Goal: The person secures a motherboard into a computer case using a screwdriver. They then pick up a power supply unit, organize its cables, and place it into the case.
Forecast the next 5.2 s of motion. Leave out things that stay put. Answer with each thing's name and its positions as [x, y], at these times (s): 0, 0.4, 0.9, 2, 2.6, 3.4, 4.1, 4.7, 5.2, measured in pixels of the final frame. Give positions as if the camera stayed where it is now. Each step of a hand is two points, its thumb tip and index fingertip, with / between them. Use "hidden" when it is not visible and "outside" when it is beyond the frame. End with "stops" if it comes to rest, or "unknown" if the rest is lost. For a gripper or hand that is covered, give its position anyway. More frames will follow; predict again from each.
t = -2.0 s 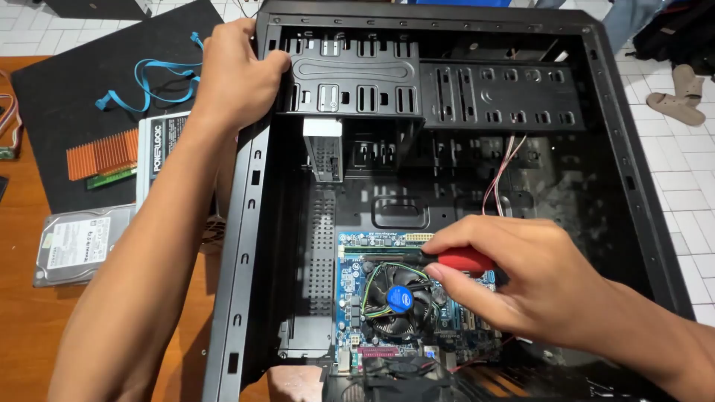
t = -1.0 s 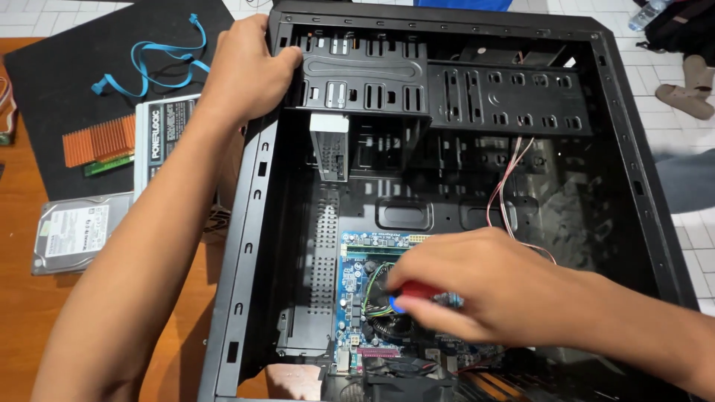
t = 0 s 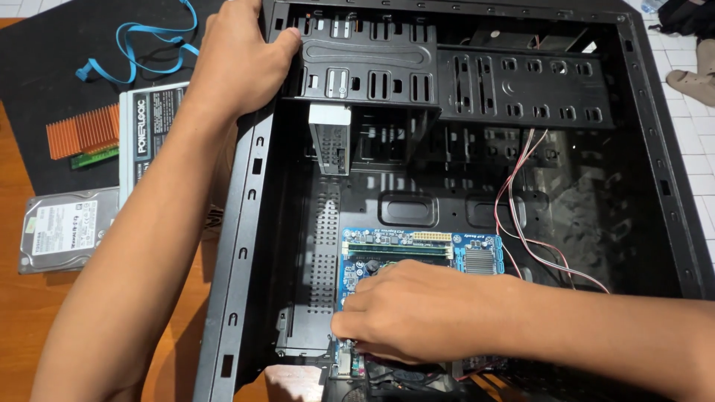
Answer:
left hand: [289, 30]/[286, 26] [291, 30]/[277, 11] [290, 31]/[281, 19] [261, 247]/[263, 169] [229, 351]/[274, 293] [236, 335]/[283, 298] [231, 336]/[287, 303] stops
right hand: [358, 345]/[364, 335] [355, 337]/[367, 332] [344, 343]/[365, 330] [335, 357]/[354, 320] [335, 361]/[354, 318] [354, 322]/[358, 326] [335, 345]/[366, 310] [338, 358]/[372, 320] [331, 348]/[362, 314]

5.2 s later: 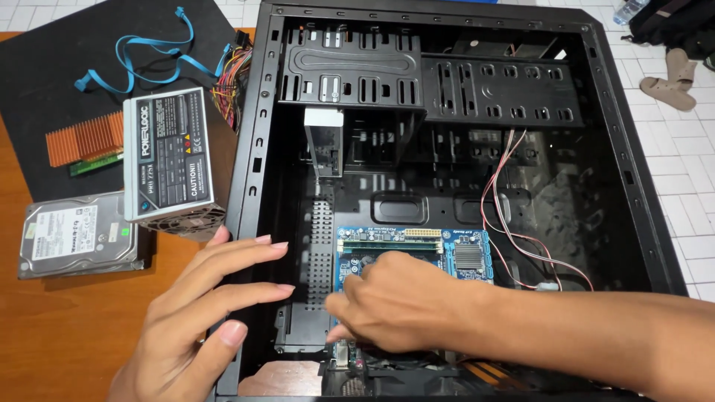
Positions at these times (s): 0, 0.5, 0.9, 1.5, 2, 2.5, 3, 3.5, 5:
right hand: [327, 338]/[356, 306] [321, 348]/[356, 317] [332, 347]/[342, 315] [334, 343]/[366, 309] [323, 353]/[343, 315] [322, 358]/[338, 324] [322, 350]/[337, 325] [348, 330]/[352, 333] [336, 323]/[333, 322]

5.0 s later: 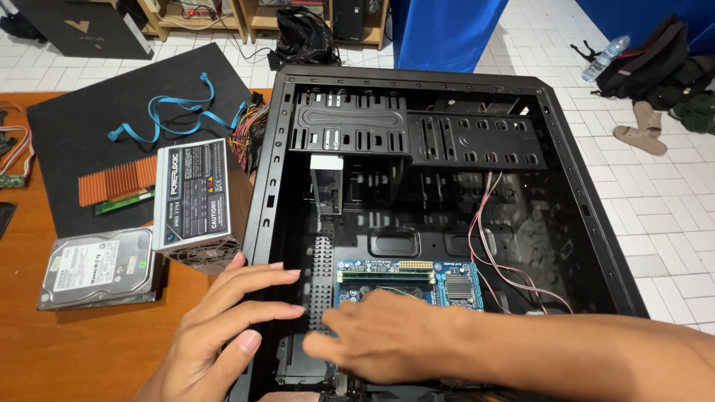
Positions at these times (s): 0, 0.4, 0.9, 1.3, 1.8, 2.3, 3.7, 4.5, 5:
right hand: [337, 344]/[334, 344] [323, 369]/[342, 336] [336, 348]/[333, 344] [333, 355]/[337, 347] [343, 351]/[338, 351] [340, 351]/[334, 351] [347, 353]/[346, 357] [342, 351]/[340, 351] [338, 347]/[338, 351]

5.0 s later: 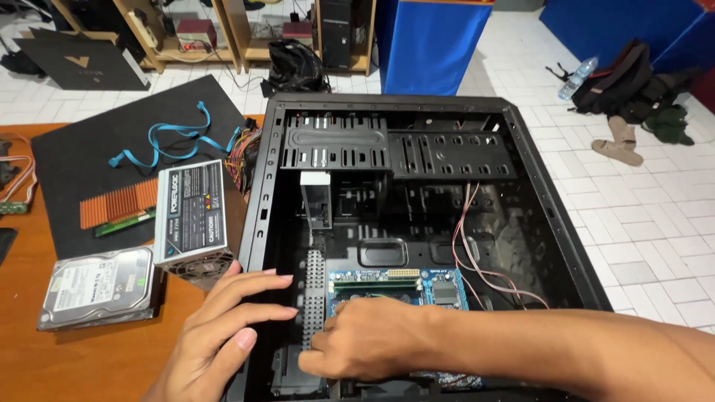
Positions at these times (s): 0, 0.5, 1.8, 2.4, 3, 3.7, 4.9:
red-handled screwdriver: hidden hidden hidden hidden [333, 368] [391, 364] [400, 369]
left hand: [250, 328]/[293, 318] [250, 329]/[293, 317] [248, 332]/[290, 318] [247, 331]/[289, 319] outside/[296, 372] outside/[286, 388] outside/[230, 397]
right hand: [328, 350]/[328, 353] [334, 342]/[334, 349] [334, 347]/[334, 352] [334, 351]/[332, 355] [331, 369]/[340, 357] [399, 388]/[406, 364] [402, 383]/[417, 368]

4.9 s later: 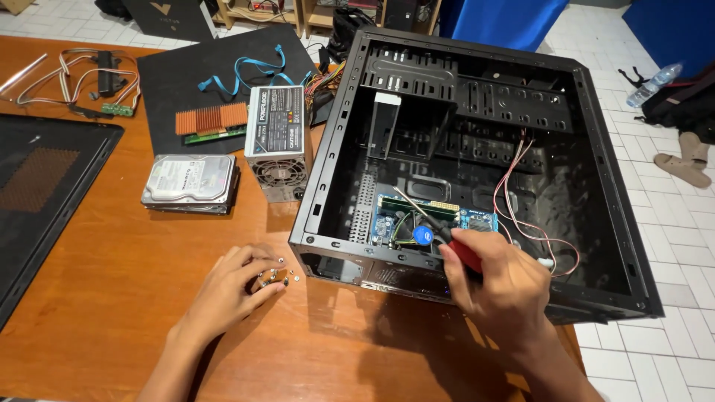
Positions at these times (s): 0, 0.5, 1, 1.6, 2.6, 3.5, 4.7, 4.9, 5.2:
red-handled screwdriver: [445, 234] [443, 235] [443, 235] [444, 236] [489, 221] [470, 224] stops
small silver screw: hidden [260, 274] [259, 273] [261, 273] [408, 210] [394, 211] [396, 208] stops
left hand: [282, 288]/[285, 268] [272, 282]/[274, 268] [259, 277]/[261, 278] [261, 273]/[258, 279] [399, 214]/[398, 205] [388, 207]/[395, 209] stops
right hand: [444, 247]/[461, 233] [444, 247]/[455, 234] [445, 248]/[456, 235] [445, 247]/[458, 236] [500, 230]/[506, 213] [479, 235]/[483, 222] [480, 233]/[483, 220] [478, 233]/[482, 219] [481, 235]/[485, 224]

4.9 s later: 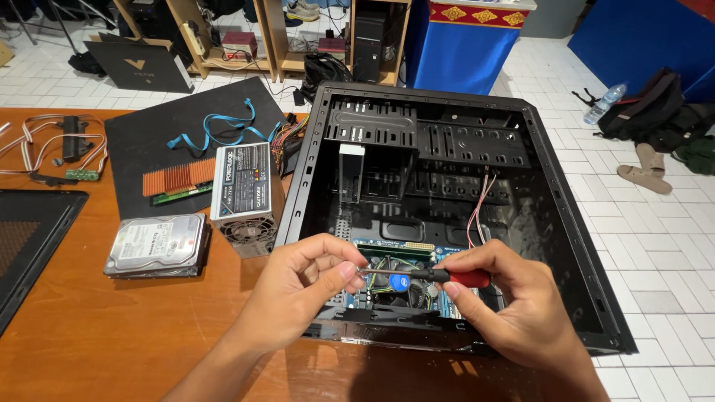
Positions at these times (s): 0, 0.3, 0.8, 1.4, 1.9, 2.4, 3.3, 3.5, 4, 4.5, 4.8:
red-handled screwdriver: [439, 275] [440, 277] [436, 276] [442, 270] [442, 271] [493, 250] [497, 220] [483, 247] [489, 296] [478, 312] [475, 314]
small silver screw: [362, 270] [364, 269] [359, 263] [363, 262] [362, 264] [404, 242] [452, 248] [453, 269] [466, 316] hidden hidden
left hand: [353, 267]/[363, 266] [357, 270]/[363, 266] [354, 267]/[358, 261] [358, 271]/[361, 251] [356, 271]/[363, 258] [358, 309]/[360, 261] [348, 332]/[361, 302] [348, 331]/[360, 302] [353, 336]/[361, 302] stops
right hand: [447, 286]/[449, 271] [449, 290]/[452, 278] [450, 291]/[452, 269] [456, 283]/[458, 264] [456, 282]/[457, 264] [509, 258]/[510, 238] [505, 230]/[494, 214] [491, 256]/[487, 247] [489, 304]/[486, 307] [483, 319]/[488, 323] [479, 324]/[477, 325]

